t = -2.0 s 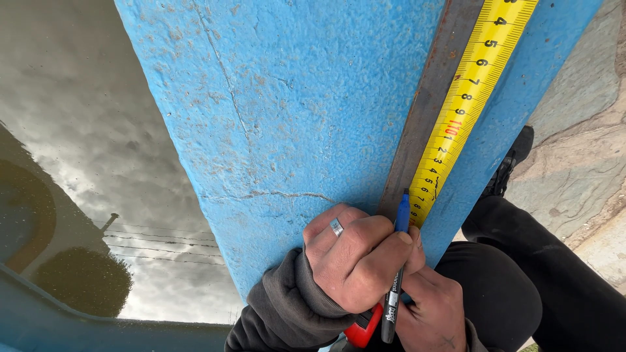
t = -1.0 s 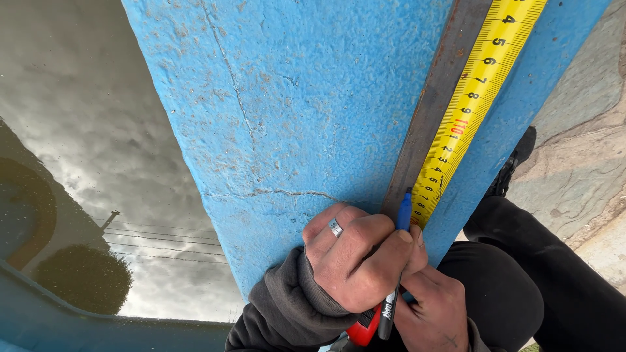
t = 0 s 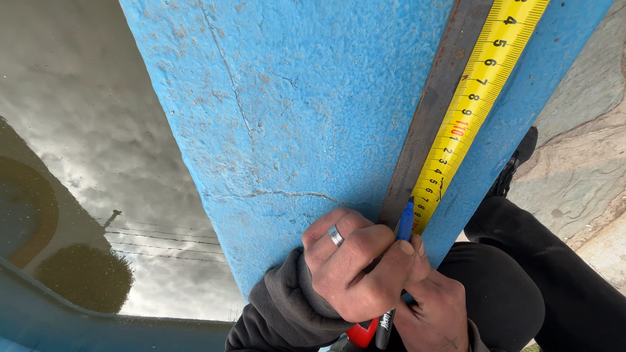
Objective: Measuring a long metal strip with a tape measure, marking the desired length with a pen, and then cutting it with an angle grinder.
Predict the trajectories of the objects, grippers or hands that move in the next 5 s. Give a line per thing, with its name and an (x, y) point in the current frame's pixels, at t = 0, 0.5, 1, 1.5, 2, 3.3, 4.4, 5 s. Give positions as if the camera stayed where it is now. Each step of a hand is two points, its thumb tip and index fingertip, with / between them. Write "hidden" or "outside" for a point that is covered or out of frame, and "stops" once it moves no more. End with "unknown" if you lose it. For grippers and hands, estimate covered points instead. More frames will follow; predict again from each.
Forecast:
blue and black marker pen: (395, 274) (395, 268) (396, 267) (374, 282) (333, 248) (351, 254) (362, 259) (365, 256)
red tape measure with yellow blade: (362, 333) (363, 332) (362, 332) (366, 328) (369, 313) (356, 313) (353, 322) (351, 324)
left hand: (415, 235)/(404, 249) (419, 227)/(407, 244) (418, 226)/(405, 243) (414, 250)/(382, 254) (364, 229)/(337, 217) (383, 223)/(360, 222) (397, 220)/(368, 222) (395, 220)/(369, 219)
right hand: (385, 279)/(385, 256) (384, 279)/(384, 264) (384, 281)/(382, 262) (386, 273)/(378, 258) (384, 273)/(398, 266) (371, 265)/(386, 264) (366, 276)/(394, 283) (365, 274)/(396, 284)

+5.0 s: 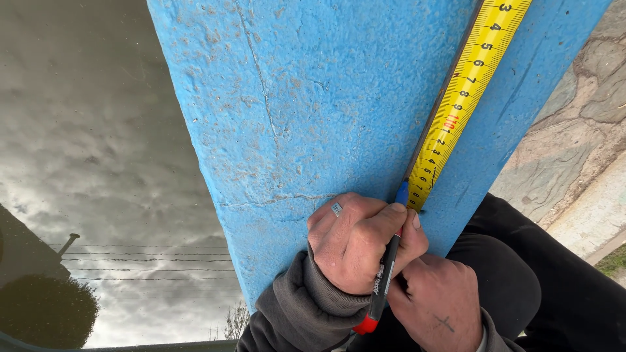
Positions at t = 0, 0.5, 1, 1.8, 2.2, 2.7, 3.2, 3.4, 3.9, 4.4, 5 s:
blue and black marker pen: (390, 250) (390, 251) (391, 250) (390, 249) (392, 252) (391, 252) (387, 252) (392, 250) (379, 255) (367, 251) (283, 289)
red tape measure with yellow blade: (365, 322) (365, 323) (366, 322) (366, 322) (366, 323) (366, 323) (367, 323) (366, 323) (370, 319) (397, 315) outside
left hand: (414, 213)/(394, 213) (415, 212)/(394, 217) (414, 211)/(395, 214) (411, 211)/(395, 214) (416, 213)/(397, 216) (415, 214)/(396, 217) (412, 214)/(393, 217) (414, 213)/(400, 214) (411, 218)/(384, 219) (392, 225)/(375, 214) (303, 273)/(271, 264)
right hand: (373, 271)/(404, 278) (373, 270)/(404, 278) (378, 270)/(404, 276) (371, 272)/(401, 275) (371, 273)/(400, 274) (371, 272)/(401, 276) (374, 273)/(400, 275) (374, 272)/(401, 275) (381, 268)/(399, 269) (411, 280)/(421, 284) outside

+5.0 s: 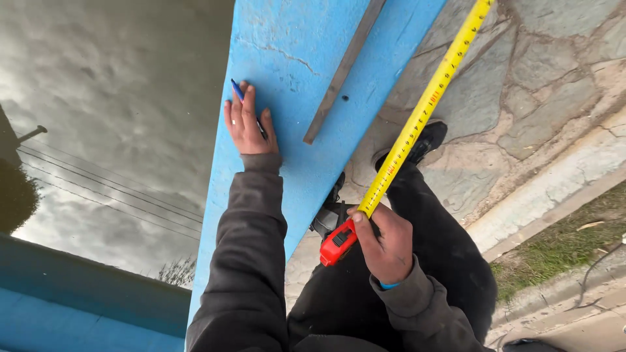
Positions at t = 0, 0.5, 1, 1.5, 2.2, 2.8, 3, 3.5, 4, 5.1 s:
blue and black marker pen: (249, 110) (422, 350) outside outside outside (461, 325) (448, 309) (446, 276) (505, 276) (329, 78)
red tape measure with yellow blade: (338, 242) outside outside outside outside outside outside (539, 331) (578, 257) (485, 149)
long flat metal strip: (352, 54) (352, 54) (352, 54) (352, 54) (352, 54) (352, 54) (352, 54) (352, 54) (352, 54) outside
left hand: (265, 108)/(249, 86) outside/(445, 324) outside outside outside outside/(510, 343) outside/(495, 324) outside/(492, 282) outside/(496, 239) (347, 62)/(340, 65)
right hand: (355, 216)/(352, 211) (470, 343)/(462, 321) outside unknown

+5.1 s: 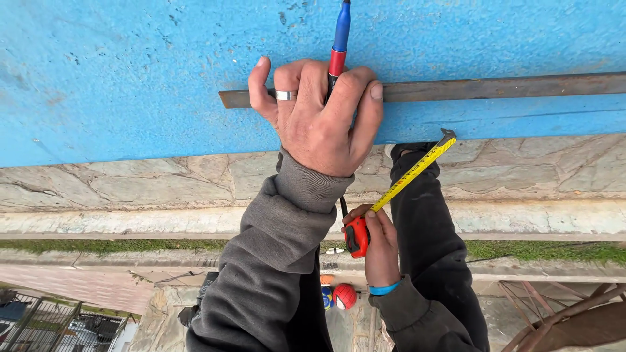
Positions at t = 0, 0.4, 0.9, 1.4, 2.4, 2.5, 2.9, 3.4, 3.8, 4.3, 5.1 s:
blue and black marker pen: (335, 68) (336, 65) (337, 66) (335, 62) (332, 57) (332, 56) (333, 59) (333, 54) (334, 51) (334, 54) (261, 83)
long flat metal strip: (499, 87) (502, 88) (512, 90) (509, 89) (513, 83) (514, 83) (518, 82) (521, 79) (523, 77) (526, 77) outside
left hand: (377, 87)/(367, 78) (380, 89)/(368, 82) (379, 109)/(367, 86) (377, 102)/(364, 89) (374, 83)/(362, 78) (376, 84)/(362, 80) (375, 106)/(363, 84) (377, 96)/(361, 83) (380, 90)/(362, 81) (380, 97)/(360, 84) (347, 125)/(314, 72)
right hand: (371, 210)/(353, 217) (371, 210)/(353, 214) (367, 207)/(350, 212) (366, 204)/(349, 209) (365, 202)/(348, 207) (365, 203)/(346, 208) (364, 202)/(347, 207) (364, 201)/(347, 205) (364, 200)/(346, 204) (364, 201)/(346, 205) (377, 210)/(357, 215)

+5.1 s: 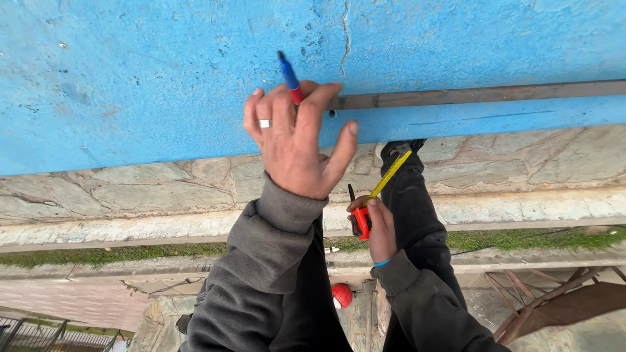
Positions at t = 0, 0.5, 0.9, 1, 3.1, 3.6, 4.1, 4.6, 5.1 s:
blue and black marker pen: (297, 97) (179, 246) (61, 187) (48, 183) (68, 134) stops
red tape measure with yellow blade: (360, 223) (339, 254) (191, 153) (179, 123) (167, 137) stops
long flat metal strip: (509, 93) (509, 93) (509, 93) (509, 93) hidden outside outside outside outside
left hand: (356, 125)/(333, 88) (203, 255)/(206, 237) (86, 190)/(79, 169) (77, 185)/(60, 168) unknown
right hand: (374, 200)/(357, 206) (352, 228)/(342, 222) (167, 157)/(138, 134) (161, 126)/(120, 106) unknown

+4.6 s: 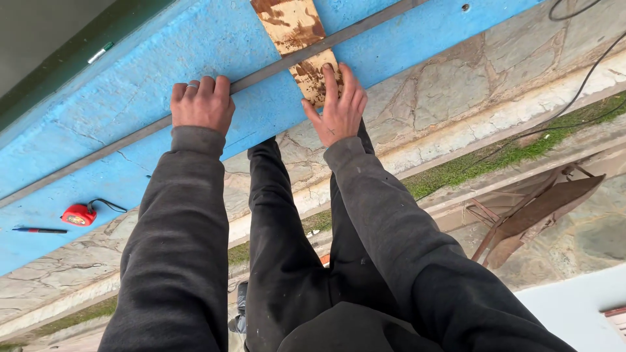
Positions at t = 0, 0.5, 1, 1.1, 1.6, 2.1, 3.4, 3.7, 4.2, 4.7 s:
long flat metal strip: (201, 104) (213, 96) (219, 94) (218, 94) (218, 91) (236, 92) stops
stained wooden block: (300, 44) (336, 34) (347, 33) (347, 32) (347, 28) (351, 42) stops
yellow angle grinder: hidden hidden hidden hidden hidden hidden hidden outside outside (551, 161)
left hand: (219, 92)/(218, 93) (212, 101)/(205, 101) (211, 104)/(204, 101) (211, 103)/(204, 102) (212, 102)/(203, 96) (211, 113)/(195, 94) unknown
right hand: (304, 100)/(327, 66) (331, 82)/(355, 51) (336, 81)/(363, 50) (336, 81)/(364, 49) (336, 80)/(364, 48) (344, 94)/(382, 53) outside outside outside outside/(535, 140)

